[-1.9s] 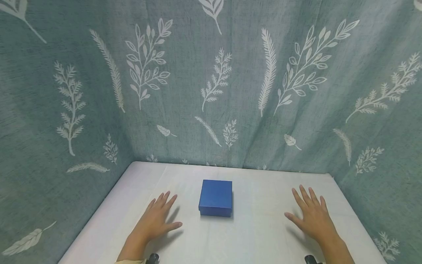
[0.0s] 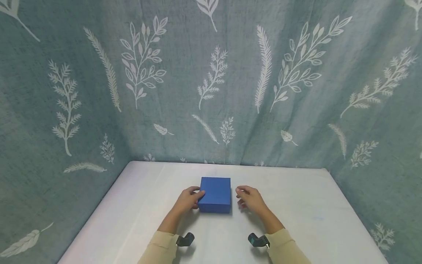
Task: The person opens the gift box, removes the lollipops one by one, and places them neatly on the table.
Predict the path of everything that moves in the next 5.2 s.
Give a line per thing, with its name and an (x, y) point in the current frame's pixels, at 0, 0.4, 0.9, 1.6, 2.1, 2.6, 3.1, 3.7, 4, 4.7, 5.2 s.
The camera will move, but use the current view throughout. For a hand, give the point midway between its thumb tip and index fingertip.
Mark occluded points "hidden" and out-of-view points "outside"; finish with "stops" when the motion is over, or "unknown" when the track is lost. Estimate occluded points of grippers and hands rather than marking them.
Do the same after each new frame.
blue box lid: (215, 191) (215, 191) (214, 190) (212, 189) (212, 187) (213, 185) (216, 182) (228, 177) (227, 183) (241, 198) (263, 211)
left hand: (197, 189) (197, 189) (197, 189) (194, 188) (194, 186) (194, 183) (196, 179) (205, 174) (205, 177) (219, 195) (241, 212)
right hand: (231, 188) (224, 189) (222, 190) (221, 187) (221, 185) (222, 182) (227, 177) (239, 177) (240, 183) (253, 192) (274, 204)

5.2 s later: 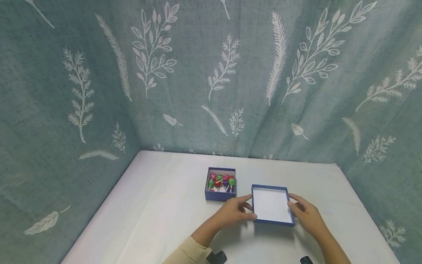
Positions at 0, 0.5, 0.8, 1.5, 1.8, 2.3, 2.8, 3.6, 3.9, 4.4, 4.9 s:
blue box lid: (272, 205) (291, 219) (295, 222) (305, 226) (308, 228) stops
left hand: (249, 204) (267, 219) (272, 223) (282, 226) (284, 228) (280, 221) (250, 196) (220, 177) (219, 176) (219, 178) (221, 183)
right hand: (282, 197) (302, 211) (305, 214) (314, 220) (318, 223) (308, 207) (260, 189) (233, 182) (230, 179) (226, 182) (227, 182)

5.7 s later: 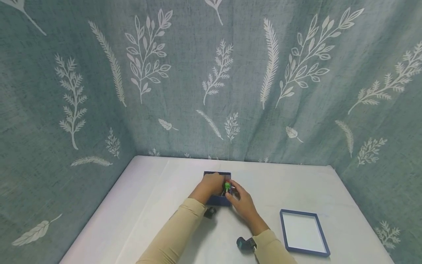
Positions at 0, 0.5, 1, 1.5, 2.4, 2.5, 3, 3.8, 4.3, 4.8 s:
pink lollipop: hidden hidden (217, 174) (205, 172) (194, 176) (194, 176) (197, 176) (197, 176) hidden hidden
left hand: (218, 186) (216, 181) (213, 174) (202, 172) (190, 176) (191, 176) (192, 175) (191, 174) (197, 170) (206, 175)

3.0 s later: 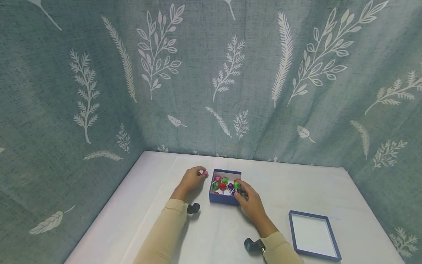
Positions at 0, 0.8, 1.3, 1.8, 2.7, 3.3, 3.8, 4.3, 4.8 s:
pink lollipop: (218, 179) (218, 179) (218, 179) (218, 179) hidden hidden hidden (223, 171) (216, 166)
left hand: (200, 172) (199, 171) (205, 168) (214, 173) (215, 184) (216, 184) (220, 176) (220, 169) (213, 165)

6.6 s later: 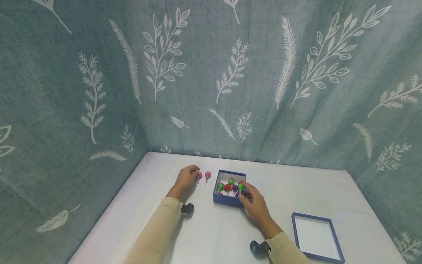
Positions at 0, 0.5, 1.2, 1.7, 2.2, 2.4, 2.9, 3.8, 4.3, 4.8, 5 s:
green lollipop: (231, 181) (231, 181) (231, 181) (231, 181) (231, 181) (231, 181) (231, 181) (232, 180) (233, 179) (233, 174) (231, 171)
left hand: (194, 170) (194, 172) (193, 171) (191, 168) (198, 164) (204, 166) (220, 172) (226, 180) (227, 180) (228, 171) (227, 168)

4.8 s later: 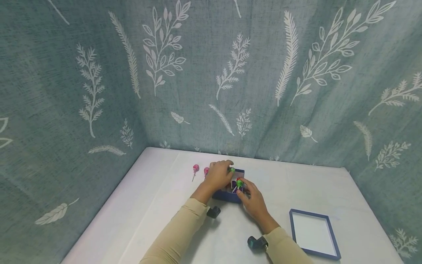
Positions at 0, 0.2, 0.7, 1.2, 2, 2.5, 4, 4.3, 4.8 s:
green lollipop: (232, 170) (230, 167) (222, 161) (206, 159) (188, 163) (186, 165) hidden hidden (186, 166)
left hand: (227, 167) (226, 165) (219, 159) (204, 156) (184, 161) (182, 162) (185, 159) (193, 161) (206, 168)

